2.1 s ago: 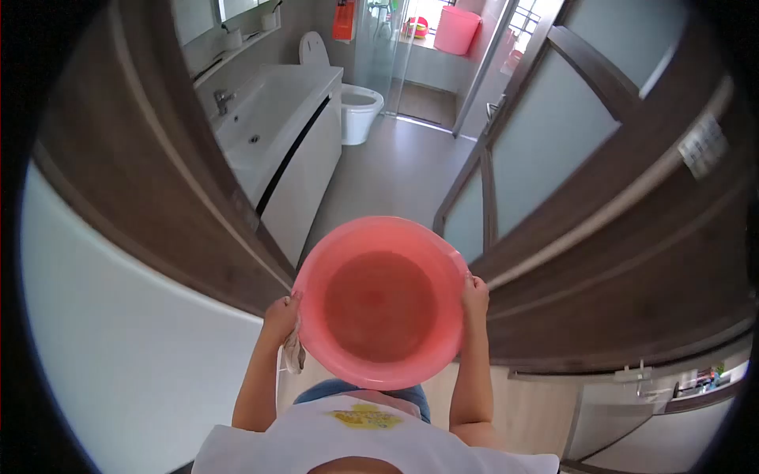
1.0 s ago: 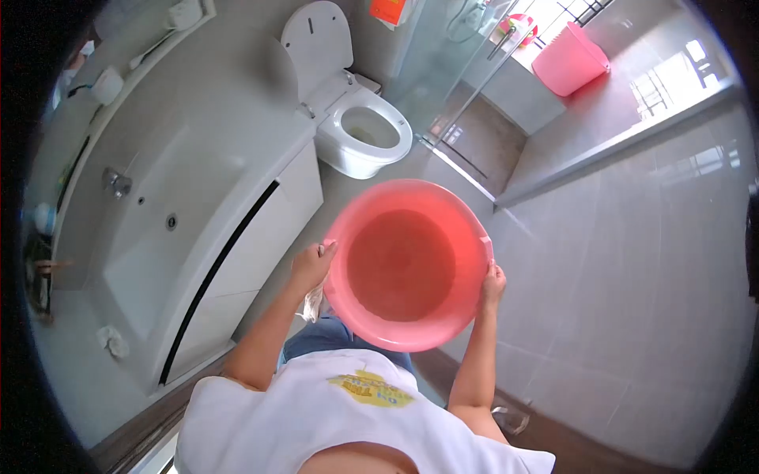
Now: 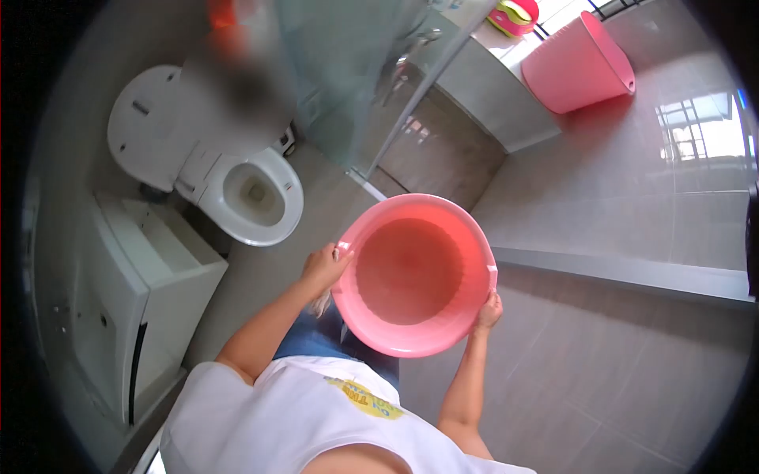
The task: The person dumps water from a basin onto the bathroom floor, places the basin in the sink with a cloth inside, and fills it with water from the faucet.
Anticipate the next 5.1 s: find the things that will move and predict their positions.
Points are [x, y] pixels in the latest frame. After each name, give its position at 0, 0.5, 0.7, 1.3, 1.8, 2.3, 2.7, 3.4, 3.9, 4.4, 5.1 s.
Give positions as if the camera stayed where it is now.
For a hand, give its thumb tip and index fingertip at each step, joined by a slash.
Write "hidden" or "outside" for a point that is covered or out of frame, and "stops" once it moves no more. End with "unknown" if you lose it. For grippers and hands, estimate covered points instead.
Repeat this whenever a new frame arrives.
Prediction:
pink plastic basin: [413, 275] [440, 201] [394, 208] [259, 233] [260, 221] [422, 195] [460, 190] [453, 163] [479, 112] [511, 111] [487, 166]
beige cleaning cloth: [320, 303] [366, 259] [333, 282] [233, 303] [210, 284] [360, 205] [420, 186] [422, 163] [452, 135] [483, 142] [438, 206]
left hand: [352, 254]/[336, 252] [374, 206]/[360, 215] [328, 228]/[319, 239] [216, 261]/[221, 273] [208, 233]/[205, 241] [382, 176]/[370, 172] [435, 170]/[427, 170] [429, 152]/[428, 155] [456, 127]/[456, 128] [486, 133]/[486, 133] [435, 168]/[438, 175]
right hand: [495, 289]/[485, 288] [506, 190]/[500, 195] [461, 175]/[457, 183] [301, 181]/[307, 188] [332, 186]/[332, 190] [461, 214]/[465, 216] [485, 207]/[488, 209] [478, 159]/[476, 161] [485, 86]/[486, 87] [510, 77]/[511, 78] [528, 158]/[531, 165]

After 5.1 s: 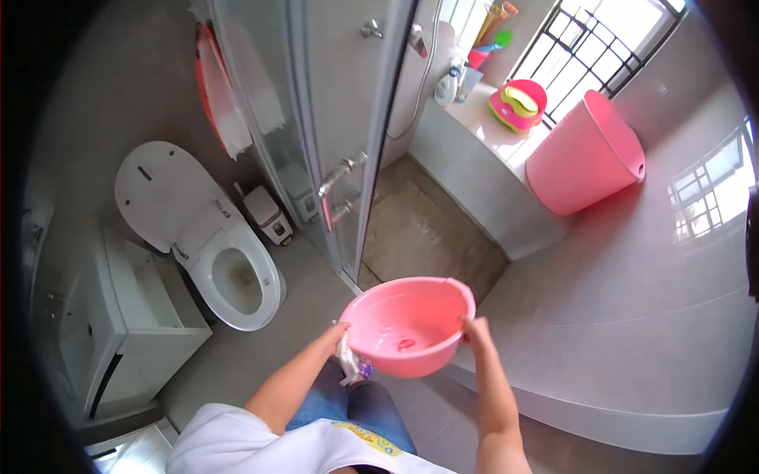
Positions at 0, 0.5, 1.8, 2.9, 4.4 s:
pink plastic basin: [407, 325] [258, 361] [72, 352] [71, 353] [65, 344]
beige cleaning cloth: [349, 360] [171, 467] hidden hidden hidden
left hand: [350, 322]/[357, 328] [144, 431]/[153, 430] unknown
right hand: [459, 316]/[462, 324] [234, 431]/[240, 422] unknown

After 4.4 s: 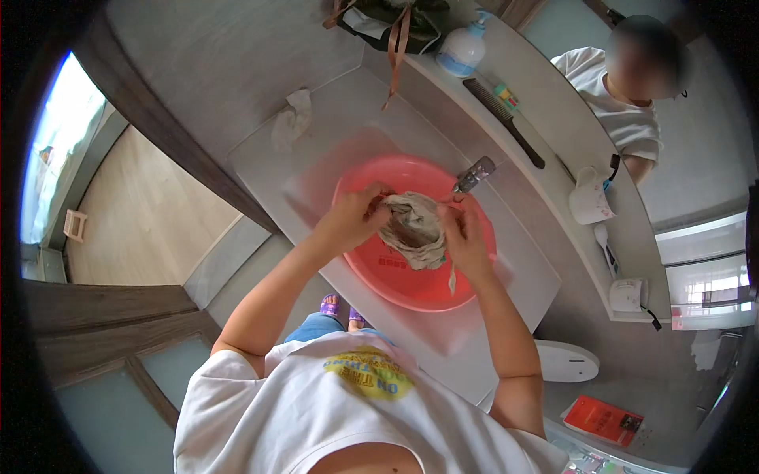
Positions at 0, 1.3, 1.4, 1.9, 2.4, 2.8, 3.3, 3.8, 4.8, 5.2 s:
left hand: [383, 215]/[390, 197] [311, 415]/[365, 380] [281, 402]/[341, 359] [313, 215]/[327, 198] [492, 446]/[519, 438] [557, 329]/[567, 315] [586, 269]/[553, 256] [567, 250]/[538, 242] [384, 190]/[384, 189] [386, 193]/[387, 191]
right hand: [437, 211]/[435, 210] [625, 473]/outside [619, 470]/[617, 473] outside [649, 447]/[637, 450] [661, 434]/[663, 423] [607, 471]/outside [610, 462]/outside [493, 262]/[484, 250] [470, 269]/[463, 257]

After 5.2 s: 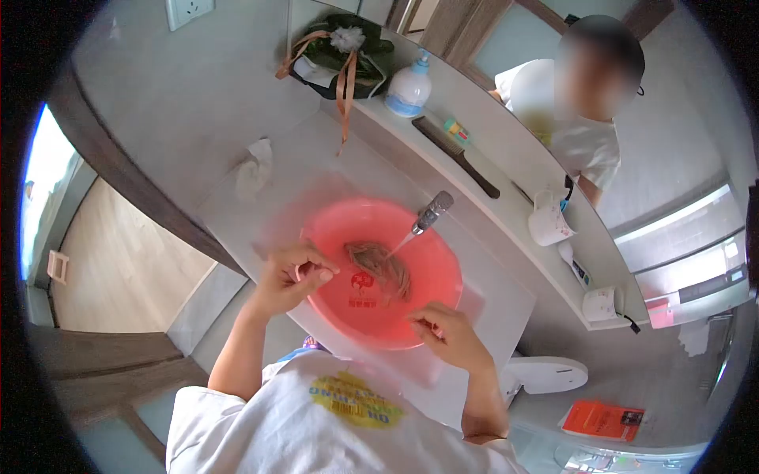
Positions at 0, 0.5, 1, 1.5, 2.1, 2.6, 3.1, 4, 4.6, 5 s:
left hand: [330, 274]/[332, 271] [296, 267]/[299, 264] [332, 253]/[331, 251] [394, 278]/[397, 272] [350, 301]/[349, 296] [355, 311]/[353, 304] [435, 273]/[425, 271] [338, 236]/[326, 211] stops
right hand: [420, 327]/[413, 318] [380, 327]/[371, 318] [414, 344]/[398, 337] [499, 421]/[490, 439] [454, 449]/[446, 466] [446, 462]/outside [538, 373]/[543, 378] [481, 301]/[499, 285] [454, 282]/[471, 271] [455, 281]/[472, 270]

